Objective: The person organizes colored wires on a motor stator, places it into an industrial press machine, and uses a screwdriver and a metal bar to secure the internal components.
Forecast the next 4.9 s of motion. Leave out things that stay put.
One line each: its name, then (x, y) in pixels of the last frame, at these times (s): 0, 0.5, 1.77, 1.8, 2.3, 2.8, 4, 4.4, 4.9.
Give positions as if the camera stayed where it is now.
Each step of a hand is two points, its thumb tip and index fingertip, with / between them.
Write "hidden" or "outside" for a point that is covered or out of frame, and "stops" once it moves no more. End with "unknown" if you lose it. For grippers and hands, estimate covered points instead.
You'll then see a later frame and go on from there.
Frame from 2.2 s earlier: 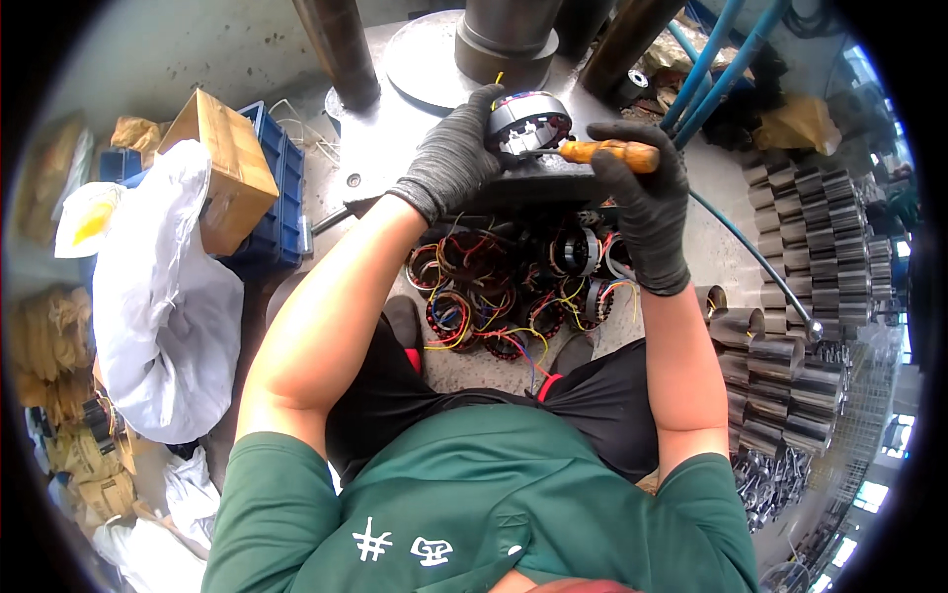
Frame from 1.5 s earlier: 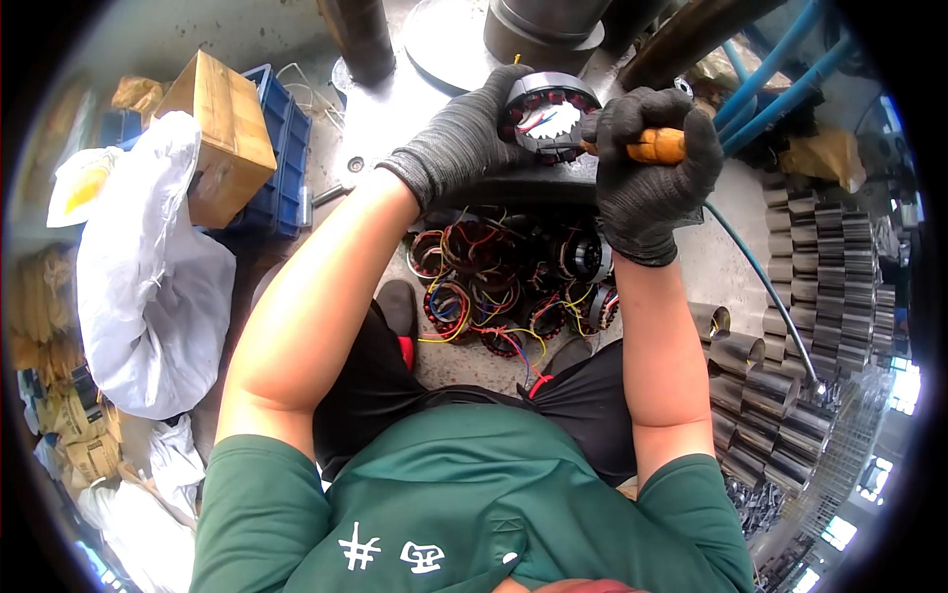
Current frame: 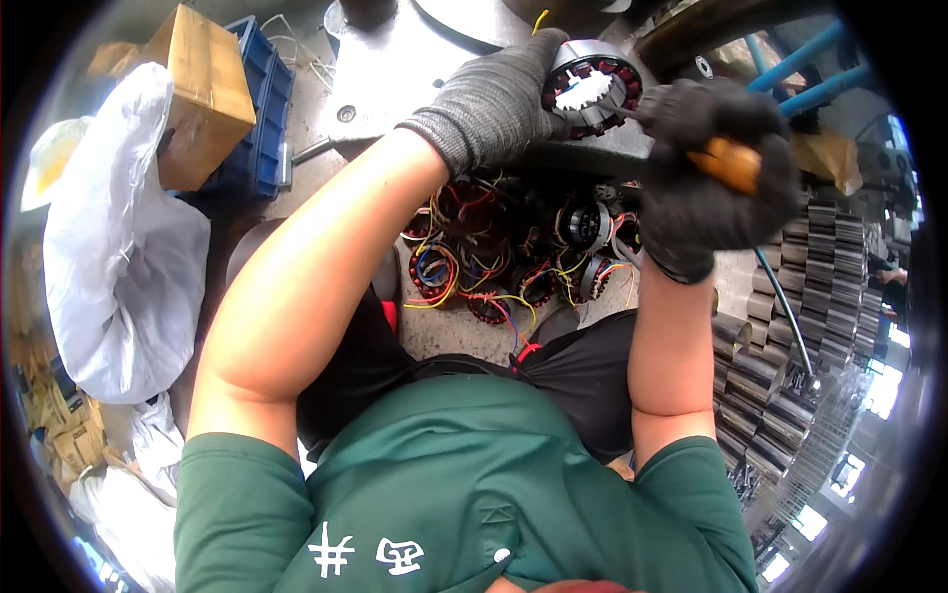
motor stator with colored wires: (591, 89) (599, 94) (598, 92) (601, 93) (598, 97) (581, 86) (576, 73) (568, 59) (569, 64)
orange-handled screwdriver: (693, 145) (675, 140) (662, 147) (665, 147) (646, 151) (616, 175) (591, 162) (580, 132) (586, 150)
left hand: (581, 130)/(555, 40) (588, 122)/(568, 44) (602, 130)/(574, 40) (605, 130)/(577, 41) (583, 124)/(579, 43) (550, 114)/(556, 27) (553, 106)/(540, 32) (546, 95)/(526, 24) (551, 95)/(536, 29)
right hand: (759, 136)/(719, 101) (731, 121)/(687, 91) (734, 125)/(692, 105) (733, 123)/(691, 104) (684, 147)/(671, 124) (626, 222)/(632, 176) (600, 196)/(601, 160) (578, 168)/(578, 130) (591, 179)/(589, 148)

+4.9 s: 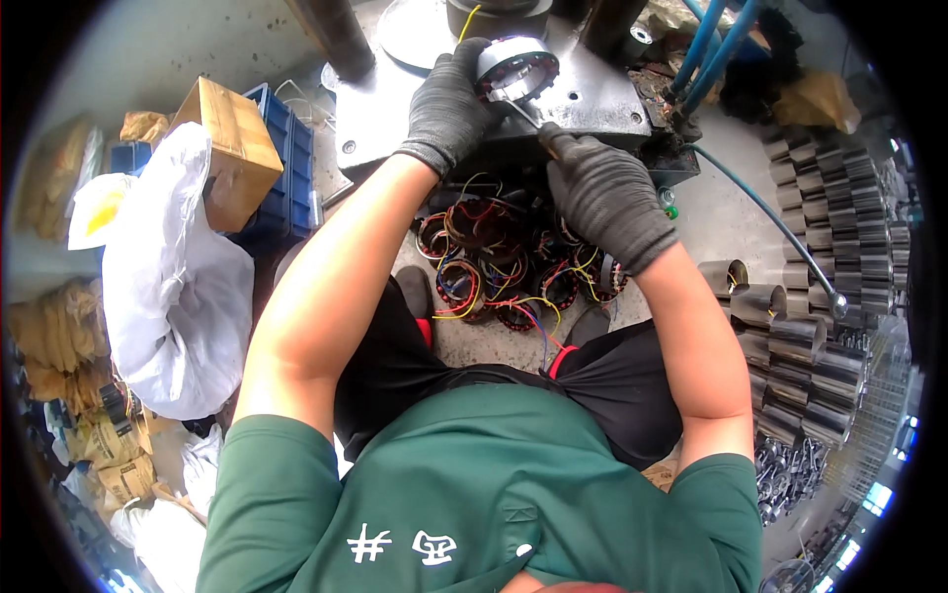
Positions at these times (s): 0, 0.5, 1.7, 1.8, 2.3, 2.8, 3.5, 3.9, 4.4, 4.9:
motor stator with colored wires: (517, 70) (514, 72) (504, 72) (503, 71) (504, 70) (498, 64) (504, 69) (513, 75) (512, 74) (507, 69)
orange-handled screwdriver: (548, 136) (543, 134) (534, 135) (533, 136) (537, 131) (531, 127) (564, 83) (553, 84) (578, 66) (542, 74)
left hand: (510, 99)/(482, 49) (510, 105)/(476, 51) (509, 107)/(472, 60) (508, 105)/(470, 59) (501, 105)/(466, 65) (503, 103)/(467, 65) (513, 110)/(472, 70) stops
right hand: (558, 159)/(552, 134) (556, 158)/(547, 123) (547, 157)/(538, 129) (544, 159)/(536, 129) (542, 149)/(533, 120) (542, 149)/(529, 119) (584, 69)/(580, 51) (634, 43)/(580, 55) (651, 33)/(595, 38) (621, 42)/(564, 38)

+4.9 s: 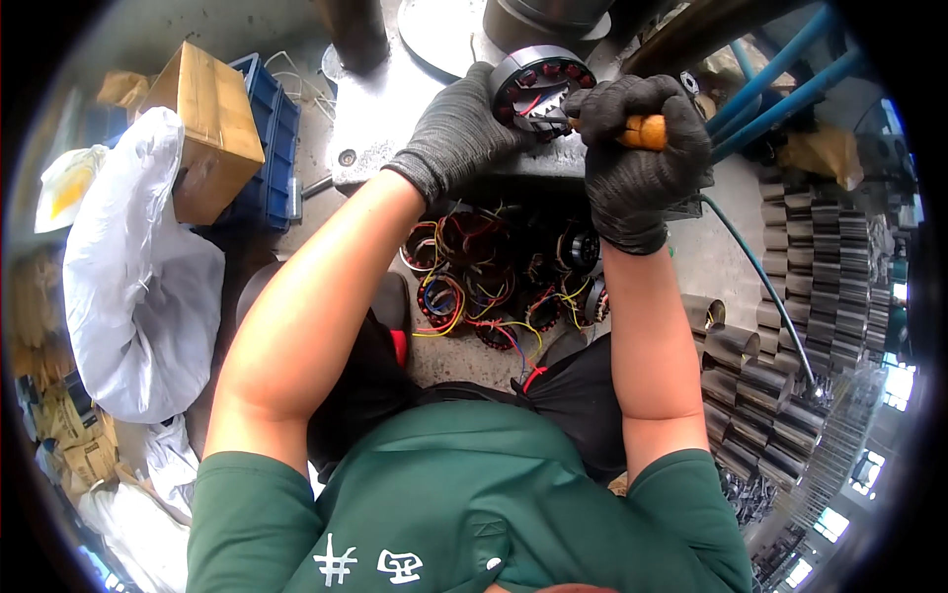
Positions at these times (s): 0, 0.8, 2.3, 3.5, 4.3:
motor stator with colored wires: (541, 89) (542, 90) (538, 90) (562, 107) (567, 104)
orange-handled screwdriver: (604, 127) (604, 123) (659, 216) hidden hidden
flat metal file with black and yellow handle: hidden hidden (651, 292) (673, 295) (579, 234)
left hand: (544, 135)/(499, 84) (539, 130)/(501, 80) (519, 127)/(504, 69) (521, 134)/(544, 51) (529, 145)/(536, 79)
right hand: (702, 118)/(643, 94) (686, 107)/(628, 92) (694, 183)/(688, 186) (685, 309)/(678, 290) (567, 272)/(567, 244)

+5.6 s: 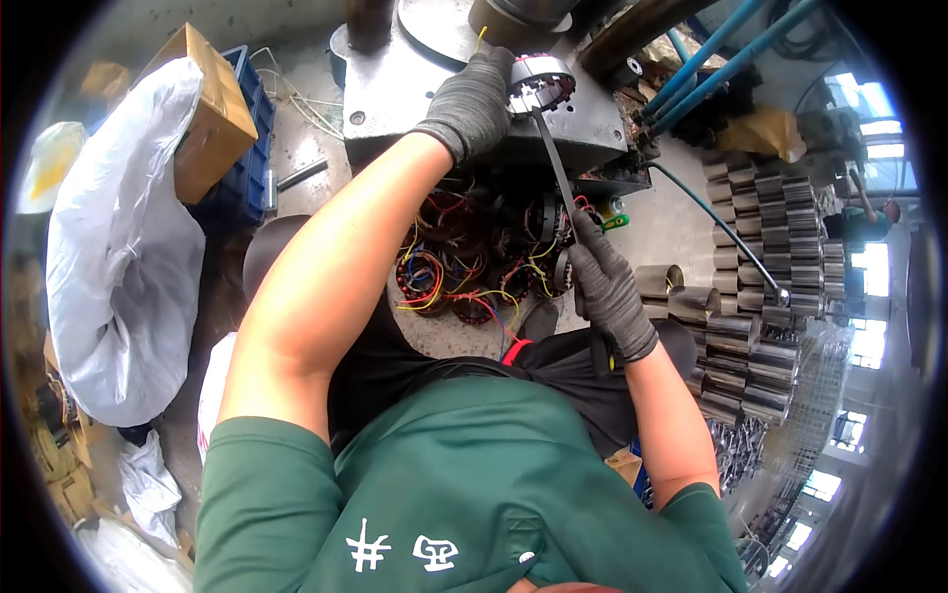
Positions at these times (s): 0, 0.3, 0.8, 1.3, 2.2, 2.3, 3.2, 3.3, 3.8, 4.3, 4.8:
flat metal file with black and yellow handle: (575, 222) (563, 210) (544, 197) (549, 207) (559, 225) (556, 221) (569, 238) (575, 237) (574, 219) (561, 217) (559, 212)
left hand: (501, 105)/(504, 66) (509, 111)/(508, 68) (504, 106)/(508, 67) (505, 104)/(507, 64) (506, 110)/(509, 74) (508, 111)/(509, 75) (507, 118)/(501, 77) (504, 118)/(502, 78) (511, 115)/(505, 72) (519, 116)/(512, 71) (509, 104)/(508, 66)
right hand: (564, 260)/(568, 220) (551, 232)/(551, 198) (535, 223)/(533, 192) (542, 231)/(547, 194) (554, 245)/(554, 209) (549, 248)/(548, 214) (561, 262)/(571, 220) (571, 256)/(586, 214) (573, 238)/(576, 202) (560, 238)/(567, 201) (553, 235)/(562, 197)

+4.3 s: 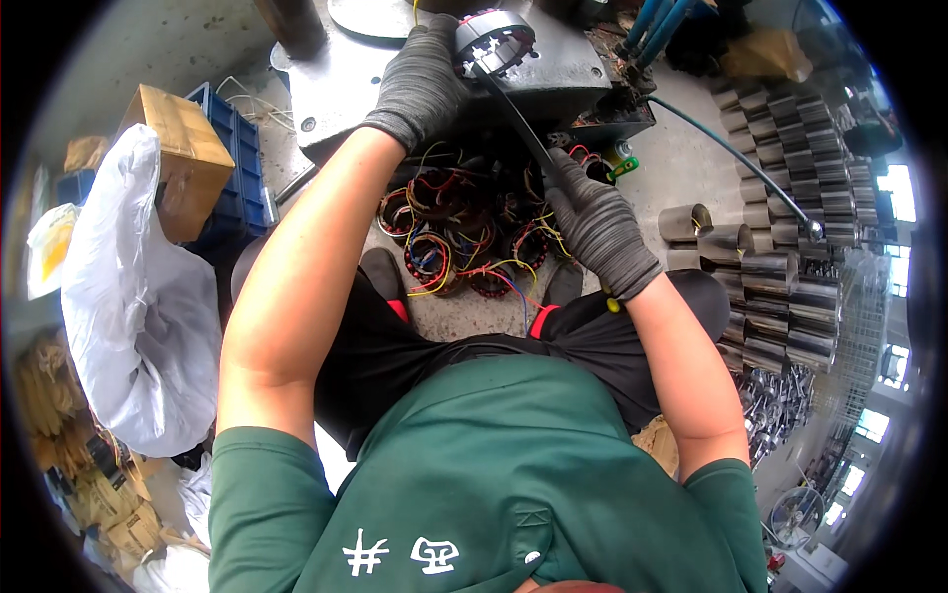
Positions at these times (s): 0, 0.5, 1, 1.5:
right hand: (555, 196)/(555, 154) (545, 193)/(549, 151) (539, 180)/(541, 140) (541, 159)/(537, 119)

